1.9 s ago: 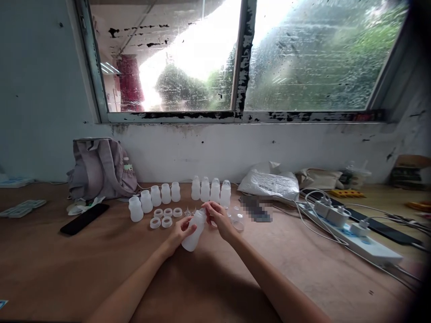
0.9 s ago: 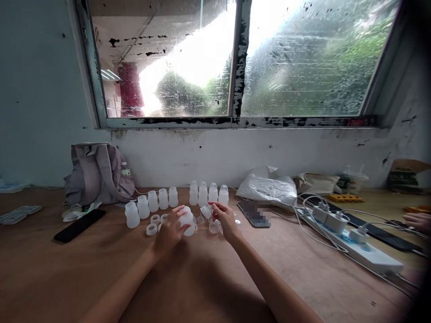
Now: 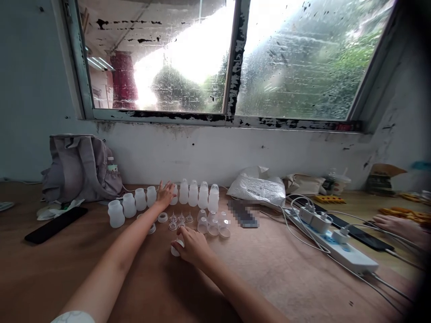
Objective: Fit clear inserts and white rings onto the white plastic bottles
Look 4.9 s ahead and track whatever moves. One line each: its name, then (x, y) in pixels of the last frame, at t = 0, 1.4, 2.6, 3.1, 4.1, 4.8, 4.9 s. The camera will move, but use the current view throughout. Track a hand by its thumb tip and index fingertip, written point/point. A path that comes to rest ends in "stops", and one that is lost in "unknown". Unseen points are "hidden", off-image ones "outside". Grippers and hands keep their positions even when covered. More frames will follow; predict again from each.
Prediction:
white plastic bottle: (184, 194) (184, 194) (184, 194) (184, 194) (180, 192) (182, 241) (182, 240)
white screw ring: (177, 249) (171, 235) (158, 228) stops
clear nipple insert: (180, 242) (175, 233) (189, 226) (190, 225) (190, 225) hidden hidden
white screw ring: (184, 185) (184, 185) (184, 185) (184, 185) hidden (187, 222) (187, 220)
clear dome cap: (184, 182) (184, 182) (184, 182) (184, 182) hidden (188, 216) (189, 215)
left hand: (175, 193)/(177, 187) (175, 241)/(177, 228) (161, 229)/(160, 221) (162, 225)/(162, 218) (182, 190)/(180, 184) (190, 247)/(188, 224) (190, 247)/(190, 227)
right hand: (174, 243)/(178, 236) (180, 235)/(174, 233) (196, 225)/(192, 220) (193, 225)/(190, 219) (199, 215)/(195, 209) (187, 218)/(187, 210) (187, 215)/(187, 209)

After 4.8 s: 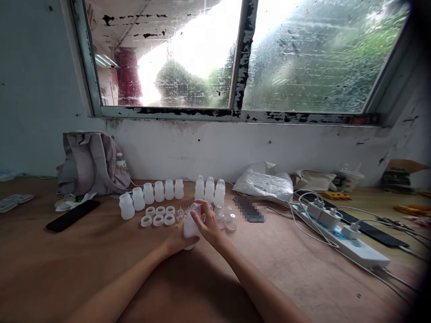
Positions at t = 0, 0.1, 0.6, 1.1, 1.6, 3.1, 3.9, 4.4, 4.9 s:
white plastic bottle: (190, 232) (190, 231) (189, 228) (187, 230) (184, 223) (181, 237) (187, 226) (186, 186) (190, 189)
white screw ring: (194, 214) (194, 213) (198, 210) (192, 212) (180, 207) (191, 217) (202, 210) (203, 208) (191, 224)
clear nipple insert: hidden hidden (200, 204) (194, 205) (178, 201) (196, 213) (206, 206) (206, 206) (192, 219)
clear dome cap: (195, 209) (196, 208) (204, 199) (209, 207) (210, 232) stops
left hand: (197, 238)/(196, 217) (197, 238)/(197, 219) (190, 226)/(201, 225) (188, 232)/(198, 224) (186, 219)/(190, 214) (181, 211)/(198, 225) (192, 232)/(190, 214) (189, 189)/(189, 180) (192, 189)/(191, 182)
right hand: (195, 211)/(194, 204) (195, 208)/(195, 203) (205, 198)/(203, 194) (208, 208)/(209, 204) (212, 233)/(213, 222) (199, 206)/(199, 210) (209, 202)/(208, 202) (208, 202)/(208, 202) (194, 214)/(194, 216)

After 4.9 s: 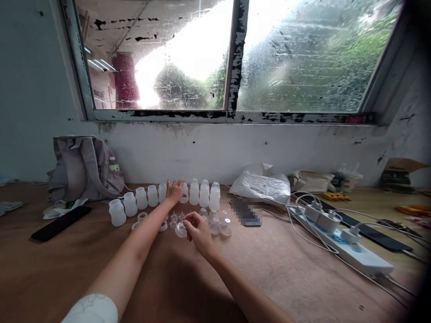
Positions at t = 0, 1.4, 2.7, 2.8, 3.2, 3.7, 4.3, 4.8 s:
white screw ring: (181, 231) (158, 244) (144, 245) (141, 244) (136, 241) (133, 238) (133, 237) (132, 235)
clear nipple insert: (183, 225) (162, 240) (164, 244) (166, 244) (173, 233) stops
left hand: (186, 193)/(186, 185) (159, 250)/(162, 238) (148, 252)/(150, 240) (147, 249)/(147, 240) (139, 235)/(143, 222) (131, 230)/(140, 214) (133, 226)/(143, 217) (136, 226)/(144, 217)
right hand: (185, 220)/(186, 222) (168, 247)/(165, 243) (166, 248)/(166, 241) (166, 247)/(166, 240) (176, 234)/(175, 229) (177, 234)/(174, 226) (181, 222)/(177, 217) (192, 183)/(193, 179)

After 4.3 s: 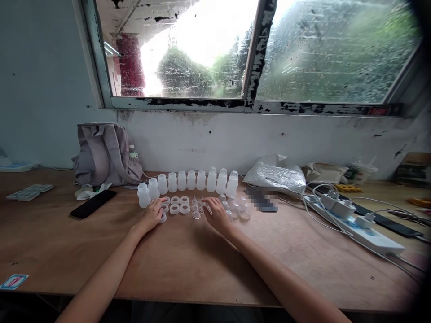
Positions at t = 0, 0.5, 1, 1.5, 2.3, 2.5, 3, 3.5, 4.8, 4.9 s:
white plastic bottle: (211, 181) (211, 181) (203, 192) (216, 226) (208, 231) (209, 232) (210, 233) (212, 236) (195, 215) (194, 212)
white screw ring: (213, 173) (214, 179) (217, 186) (224, 215) (214, 213) (215, 213) (217, 215) (219, 216) (217, 206) (214, 216)
clear dome cap: (213, 170) (217, 175) (222, 183) (228, 209) (241, 215) (240, 220) (241, 218) (243, 216) hidden hidden
left hand: (161, 208)/(168, 201) (164, 208)/(171, 200) (197, 212)/(192, 192) (224, 234)/(221, 224) (212, 220)/(219, 221) (214, 223)/(220, 221) (220, 225)/(218, 223) (223, 231)/(219, 228) (197, 206)/(204, 210) (197, 205)/(200, 207)
right hand: (206, 206)/(202, 201) (211, 172)/(212, 168) (226, 185)/(222, 177) (225, 201)/(229, 213) (238, 218)/(240, 213) (236, 220)/(237, 211) (215, 207)/(216, 211) (213, 207)/(218, 214) (221, 201)/(217, 201) (215, 208)/(211, 209)

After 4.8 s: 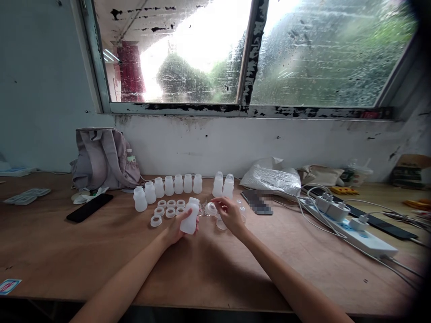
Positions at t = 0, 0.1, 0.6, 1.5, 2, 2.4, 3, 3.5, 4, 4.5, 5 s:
white plastic bottle: (190, 218) (188, 215) (191, 209) (205, 186) stops
white screw ring: (211, 209) (208, 220) (202, 231) (200, 231) (190, 214) (194, 219) (194, 219) (177, 207) (168, 223) stops
clear nipple insert: (213, 205) (210, 215) (202, 228) (200, 228) (193, 212) (196, 217) (198, 218) stops
left hand: (191, 210)/(199, 213) (191, 208)/(194, 210) (199, 216)/(192, 204) (204, 232)/(202, 224) (196, 220)/(194, 211) (195, 221)/(198, 214) (195, 222)/(198, 217) (183, 208)/(180, 199) (170, 226)/(175, 215) (170, 223)/(170, 210) (170, 222)/(172, 210)
right hand: (215, 204)/(211, 204) (210, 211)/(205, 213) (199, 208)/(196, 203) (208, 180)/(206, 181) (196, 204)/(196, 201) (198, 220)/(196, 213) (199, 221)/(195, 212) (205, 222)/(200, 213) (202, 223)/(199, 217) (201, 219)/(201, 213) (200, 214)/(199, 206)

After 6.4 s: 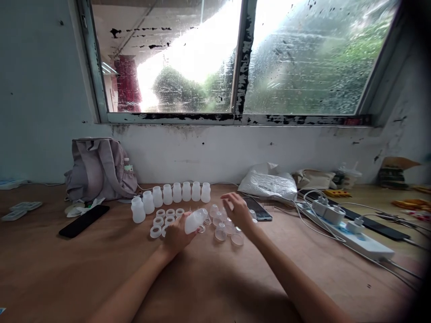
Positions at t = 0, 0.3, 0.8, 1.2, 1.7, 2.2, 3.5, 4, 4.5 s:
white plastic bottle: (194, 222) (195, 223) (198, 231) (197, 231) (201, 233) (200, 234) (212, 246) (198, 261) (195, 264)
capped white plastic bottle: (237, 204) (241, 205) (232, 195) (223, 193) stops
clear dome cap: (204, 214) (205, 217) (210, 228) (210, 226) (213, 228) (213, 229) (223, 234) (229, 229) (248, 238)
left hand: (198, 229)/(193, 215) (197, 230)/(193, 217) (194, 237)/(196, 223) (193, 238)/(196, 222) (195, 242)/(198, 226) (195, 242)/(199, 227) (212, 258)/(213, 243) (206, 263)/(218, 264) (203, 269)/(216, 269)
right hand: (226, 205)/(221, 201) (246, 225)/(233, 218) (231, 193)/(231, 188) (221, 185)/(225, 187) (239, 204)/(242, 206) (232, 203)/(229, 202) (225, 224)/(226, 238) (239, 213)/(233, 224) (241, 221)/(253, 227)

